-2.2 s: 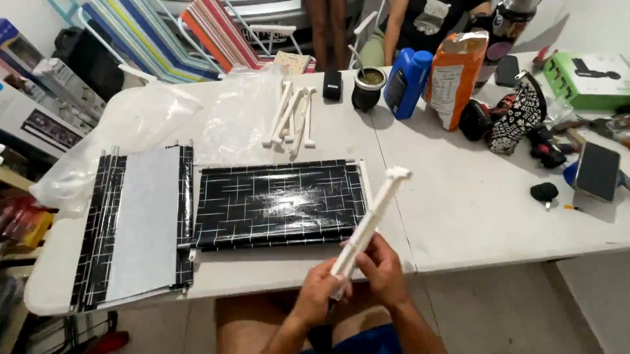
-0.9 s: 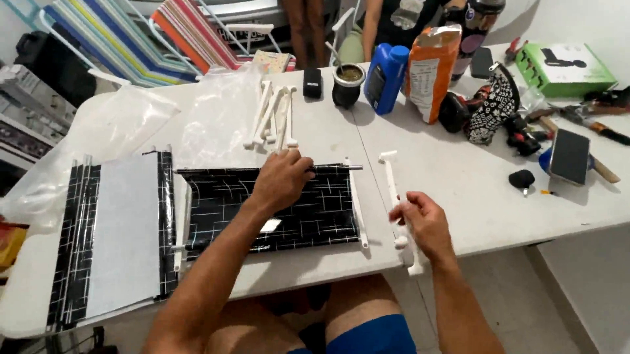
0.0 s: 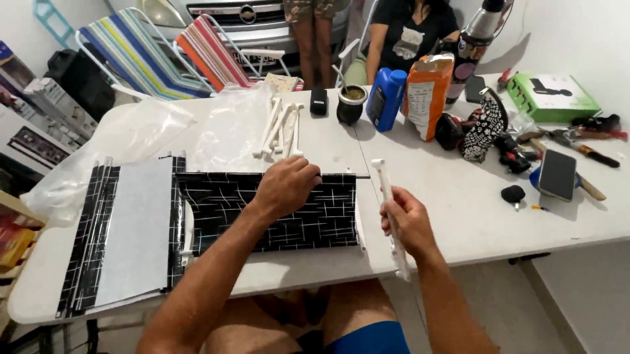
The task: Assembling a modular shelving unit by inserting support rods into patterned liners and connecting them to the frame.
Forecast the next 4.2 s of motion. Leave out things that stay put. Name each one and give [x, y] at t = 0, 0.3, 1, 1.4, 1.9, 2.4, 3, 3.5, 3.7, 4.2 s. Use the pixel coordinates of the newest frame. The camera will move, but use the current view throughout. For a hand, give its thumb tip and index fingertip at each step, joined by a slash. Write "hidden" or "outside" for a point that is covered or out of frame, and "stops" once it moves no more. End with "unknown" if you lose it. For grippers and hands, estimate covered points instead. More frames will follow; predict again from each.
white plastic side bracket: [392, 219] [378, 229] [379, 228] [380, 226] [366, 213] [367, 204] [370, 204] [364, 202] stops
left hand: [319, 178]/[318, 175] [318, 180]/[315, 179] [319, 180]/[316, 186] [319, 176]/[318, 187] [316, 173]/[314, 174] [309, 172]/[314, 164] [237, 218]/[227, 201] [210, 248]/[195, 240] [209, 243]/[197, 239] [200, 247]/[197, 249]
right hand: [392, 201]/[385, 189] [377, 200]/[373, 176] [376, 199]/[377, 173] [376, 196]/[379, 169] [359, 233]/[367, 207] [369, 235]/[364, 221] [371, 231]/[365, 218] [363, 224]/[358, 212] stops

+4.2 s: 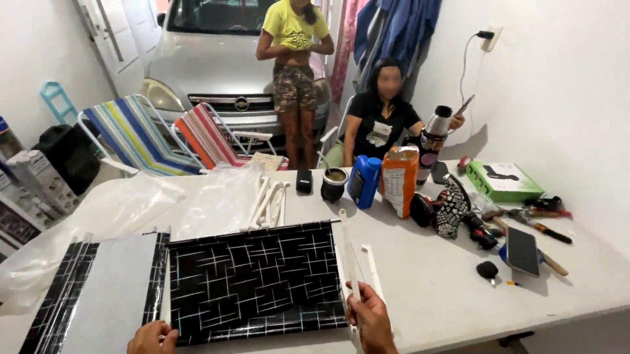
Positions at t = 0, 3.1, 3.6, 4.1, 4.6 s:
black patterned shelf liner with rods: [256, 283] [310, 268] [309, 262] [308, 258] [264, 287]
white plastic side bracket: [351, 275] [339, 281] [341, 276] [350, 274] [356, 276]
right hand: [352, 299]/[346, 284] [352, 321]/[352, 307] [348, 318]/[351, 304] [358, 302]/[356, 290] [368, 292]/[361, 277]

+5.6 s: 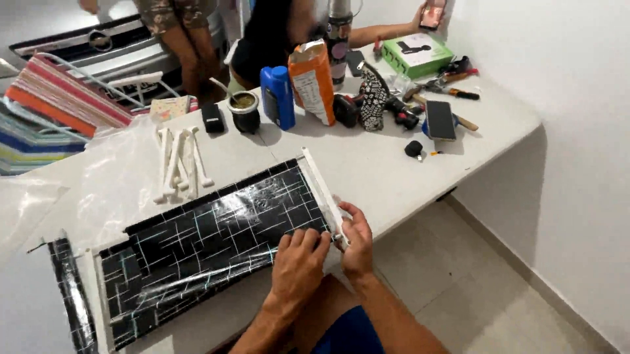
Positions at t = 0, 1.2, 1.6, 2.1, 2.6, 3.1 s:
black patterned shelf liner with rods: [222, 246] [256, 231] [248, 231] [252, 214] [214, 199] [213, 177]
white plastic side bracket: [324, 195] [352, 199] [343, 199] [348, 212] [358, 203] [359, 215]
left hand: [318, 244]/[325, 235] [357, 245]/[355, 244] [355, 246]/[345, 253] [338, 262]/[340, 250] [279, 259]/[270, 247] [281, 257]/[266, 244]
right hand: [345, 224]/[339, 207] [370, 237]/[369, 232] [359, 240]/[358, 219] [345, 245]/[345, 243] [340, 250]/[342, 243] [346, 237]/[329, 234]

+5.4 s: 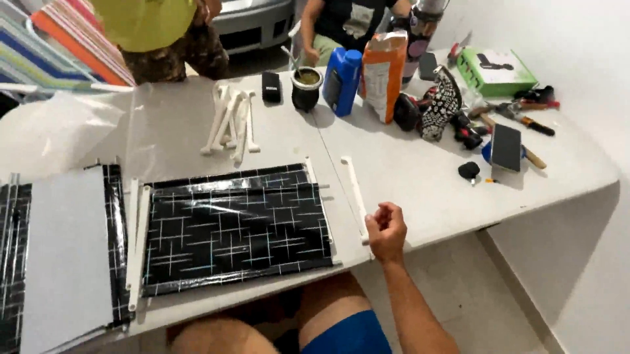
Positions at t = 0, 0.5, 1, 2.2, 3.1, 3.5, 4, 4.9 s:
black patterned shelf liner with rods: [236, 239] [236, 239] [236, 239] [231, 241] [225, 240] [219, 244] [227, 235] [224, 239]
white plastic side bracket: [140, 246] [140, 246] [140, 246] [117, 270] [107, 268] [99, 272] [126, 253] [117, 266]
white plastic side bracket: [355, 199] [355, 199] [355, 199] [353, 220] [353, 236] [350, 236] [330, 215] [327, 211]
right hand: [369, 216]/[379, 207] [370, 215]/[381, 205] [368, 213]/[373, 204] [353, 194]/[344, 172] [350, 196]/[347, 168] [344, 196]/[344, 168] [327, 252]/[333, 226] [335, 229]/[329, 216]

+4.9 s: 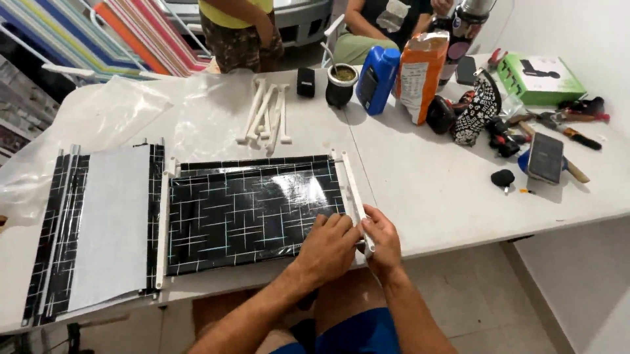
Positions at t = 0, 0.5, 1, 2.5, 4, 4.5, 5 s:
black patterned shelf liner with rods: [258, 218] [259, 218] [261, 209] [301, 222] [307, 256] [322, 219] [285, 147]
white plastic side bracket: [162, 231] [163, 232] [166, 219] [185, 229] [172, 295] [183, 204] [151, 37]
white plastic side bracket: [358, 202] [357, 198] [359, 196] [412, 191] [440, 238] [446, 244] [322, 247]
left hand: [354, 245]/[352, 239] [357, 239]/[356, 233] [359, 242]/[359, 236] [193, 262]/[201, 251] [127, 231]/[154, 237] [189, 198]/[118, 162] [256, 216]/[258, 217]
right hand: [365, 219]/[360, 206] [367, 216]/[362, 203] [362, 220]/[361, 205] [410, 216]/[402, 230] [484, 179]/[468, 194] [500, 179]/[480, 186] [384, 226]/[375, 211]

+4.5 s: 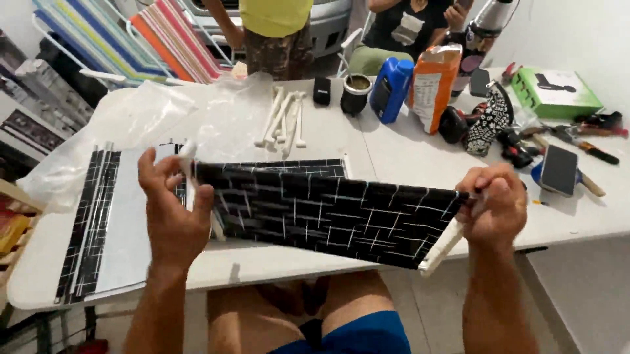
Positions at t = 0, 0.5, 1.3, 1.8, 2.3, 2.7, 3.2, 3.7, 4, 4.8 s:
black patterned shelf liner with rods: [330, 214] [295, 148] [328, 181] [331, 181] [332, 182] [353, 158] [277, 191] [266, 175] stops
white plastic side bracket: [202, 195] [183, 41] [361, 125] [368, 131] [374, 133] [419, 66] [354, 161] [353, 167] stops
white plastic side bracket: [448, 239] [330, 242] [328, 242] [327, 242] [328, 241] [313, 259] [201, 229] [194, 188] [194, 188] hidden
black patterned shelf liner with rods: [126, 218] [126, 218] [126, 218] [126, 218] [126, 218] [126, 218] [126, 218] [132, 213] [132, 211] [262, 190]
left hand: [209, 186]/[148, 151] [268, 207]/[270, 209] [283, 238]/[279, 237] [285, 238]/[282, 236] [286, 237]/[282, 237] [269, 230]/[271, 221] [168, 294]/[169, 285] [183, 267]/[162, 249] [140, 262]/[133, 237] [169, 231]/[163, 203]
right hand: [501, 178]/[483, 185] [390, 223]/[381, 209] [364, 221]/[368, 226] [363, 221]/[366, 226] [364, 222]/[366, 227] [362, 232]/[368, 232] [271, 235]/[290, 237] [309, 298]/[308, 291] [353, 290]/[351, 284] [348, 209]/[351, 191]

